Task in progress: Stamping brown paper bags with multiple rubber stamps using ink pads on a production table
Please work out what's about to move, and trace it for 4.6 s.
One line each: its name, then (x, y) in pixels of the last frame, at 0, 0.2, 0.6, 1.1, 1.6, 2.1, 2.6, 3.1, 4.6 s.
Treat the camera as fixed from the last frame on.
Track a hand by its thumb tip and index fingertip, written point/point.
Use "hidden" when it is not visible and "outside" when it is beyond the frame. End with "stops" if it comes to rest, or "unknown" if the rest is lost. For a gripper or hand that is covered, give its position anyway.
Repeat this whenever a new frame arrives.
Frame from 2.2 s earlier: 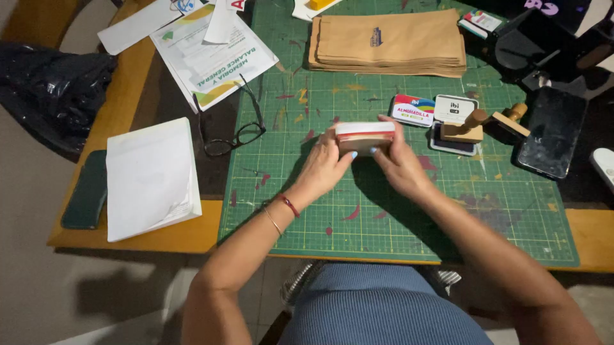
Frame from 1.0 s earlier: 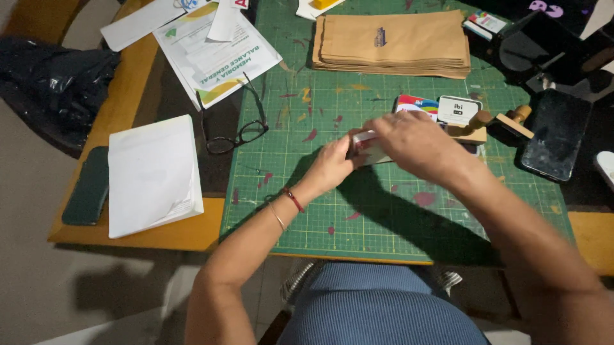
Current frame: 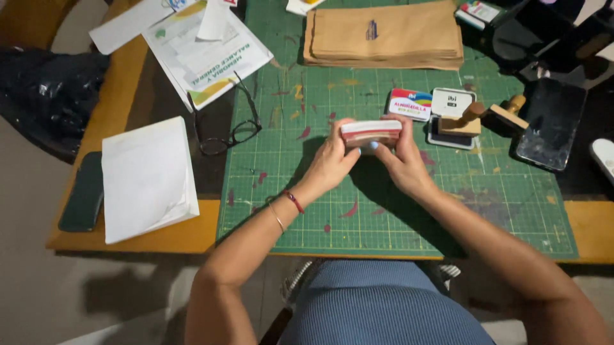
left hand: (360, 152)/(354, 123) (361, 150)/(354, 119) (360, 153)/(349, 120) (362, 154)/(353, 119) (364, 158)/(357, 116) (362, 151)/(350, 123) (355, 149)/(362, 113) (357, 149)/(366, 117) (358, 149)/(351, 119)
right hand: (371, 146)/(383, 117) (377, 144)/(391, 114) (375, 147)/(395, 103) (364, 145)/(360, 120) (403, 123)/(412, 86) (378, 148)/(384, 113) (380, 147)/(388, 118) (382, 149)/(377, 113) (366, 150)/(383, 114)

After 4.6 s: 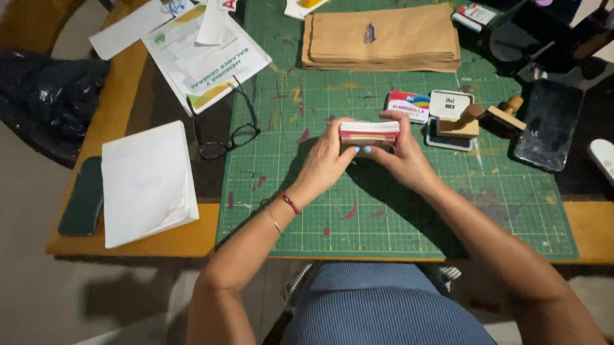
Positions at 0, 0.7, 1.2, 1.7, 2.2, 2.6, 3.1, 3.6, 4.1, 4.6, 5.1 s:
stack of small white, red and brown paper cards: (369, 135) (361, 137) (362, 135) (367, 136) (367, 135) (367, 134) (360, 134) (361, 136) (369, 135) (367, 136) (360, 147)
left hand: (356, 151)/(350, 122) (352, 155)/(351, 118) (352, 158)/(351, 116) (357, 155)/(352, 114) (358, 155)/(352, 114) (359, 156)/(352, 113) (354, 159)/(348, 116) (353, 161)/(350, 120) (359, 156)/(351, 113) (353, 153)/(349, 127) (342, 153)/(355, 139)
right hand: (364, 152)/(382, 116) (368, 153)/(365, 127) (372, 152)/(365, 126) (377, 144)/(373, 121) (376, 144)/(377, 116) (374, 145)/(385, 107) (352, 159)/(356, 121) (347, 159)/(347, 118) (414, 110)/(397, 91) (398, 123)/(380, 107) (365, 162)/(370, 138)

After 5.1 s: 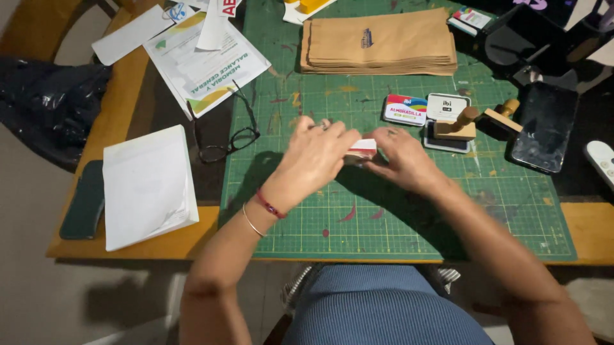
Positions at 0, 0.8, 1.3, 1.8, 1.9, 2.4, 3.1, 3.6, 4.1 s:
stack of small white, red and brown paper cards: (358, 150) (362, 134) stops
left hand: (341, 157)/(353, 142) (358, 149)/(347, 118) (359, 154)/(347, 119) (353, 151)/(348, 118) (354, 151)/(348, 118) (356, 155)/(347, 118) (356, 155)/(345, 120) stops
right hand: (363, 166)/(368, 142) (370, 151)/(377, 119) (363, 154)/(372, 122) (383, 158)/(392, 150) (383, 157)/(393, 152) (372, 158)/(390, 159) (359, 153)/(380, 106) (367, 149)/(377, 111) (369, 150)/(379, 128)

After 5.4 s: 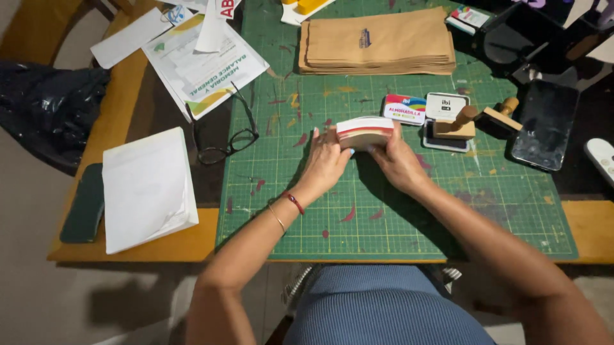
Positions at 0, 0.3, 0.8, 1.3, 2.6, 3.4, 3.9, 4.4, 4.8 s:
stack of small white, red and brown paper cards: (365, 133) (366, 132) (363, 136) (356, 137) (352, 140) (361, 139) stops
left hand: (353, 151)/(340, 129) (354, 149)/(342, 125) (353, 153)/(350, 121) (350, 152)/(352, 123) (347, 153)/(347, 125) (355, 152)/(353, 129) stops
right hand: (368, 147)/(382, 128) (372, 146)/(383, 126) (367, 151)/(381, 105) (362, 147)/(361, 123) (338, 154)/(339, 122) (384, 128)/(377, 107) (377, 119)/(365, 125) (384, 119)/(368, 117) (402, 121)/(390, 110)

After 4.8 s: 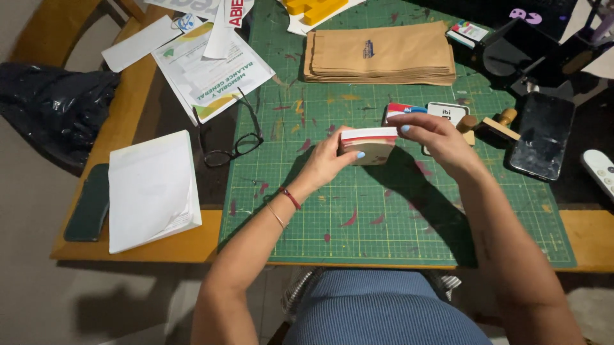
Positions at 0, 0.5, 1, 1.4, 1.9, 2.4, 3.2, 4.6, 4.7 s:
stack of small white, red and brown paper cards: (368, 146) (369, 146) (365, 137) (365, 131) (370, 153) (371, 145) (370, 143) (363, 146) (361, 147)
left hand: (361, 159)/(357, 136) (358, 157)/(357, 136) (359, 146)/(354, 126) (361, 145)/(355, 123) (365, 173)/(372, 135) (363, 161)/(365, 132) (364, 161)/(366, 132) (361, 162)/(360, 131) (368, 161)/(365, 137)
right hand: (404, 128)/(393, 118) (399, 136)/(390, 130) (395, 141)/(383, 126) (376, 146)/(378, 134) (383, 165)/(387, 152) (375, 158)/(378, 124) (369, 159)/(374, 127) (370, 158)/(370, 118) (359, 159)/(360, 117)

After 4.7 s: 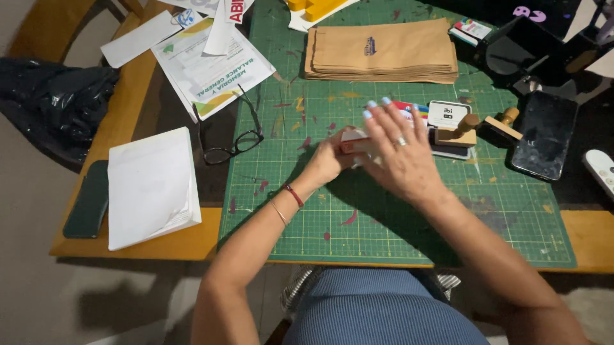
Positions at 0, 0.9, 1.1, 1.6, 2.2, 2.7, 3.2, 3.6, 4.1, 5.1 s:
stack of small white, red and brown paper cards: (361, 146) (365, 136) (359, 139) (362, 138) (363, 137) (364, 135) (365, 133) (366, 149) (366, 136) (365, 135)
left hand: (367, 160)/(365, 135) (360, 155)/(357, 125) (357, 155)/(353, 125) (356, 157)/(354, 127) (361, 151)/(354, 120) (360, 146)/(354, 126) (353, 152)/(351, 128) (361, 172)/(361, 152) (362, 154)/(357, 122) (360, 148)/(350, 126)
right hand: (358, 157)/(360, 115) (371, 149)/(375, 126) (364, 155)/(369, 128) (370, 153)/(374, 132) (369, 154)/(383, 108) (373, 150)/(377, 113) (383, 148)/(382, 124) (384, 160)/(372, 137) (378, 148)/(379, 122) (370, 148)/(377, 126)

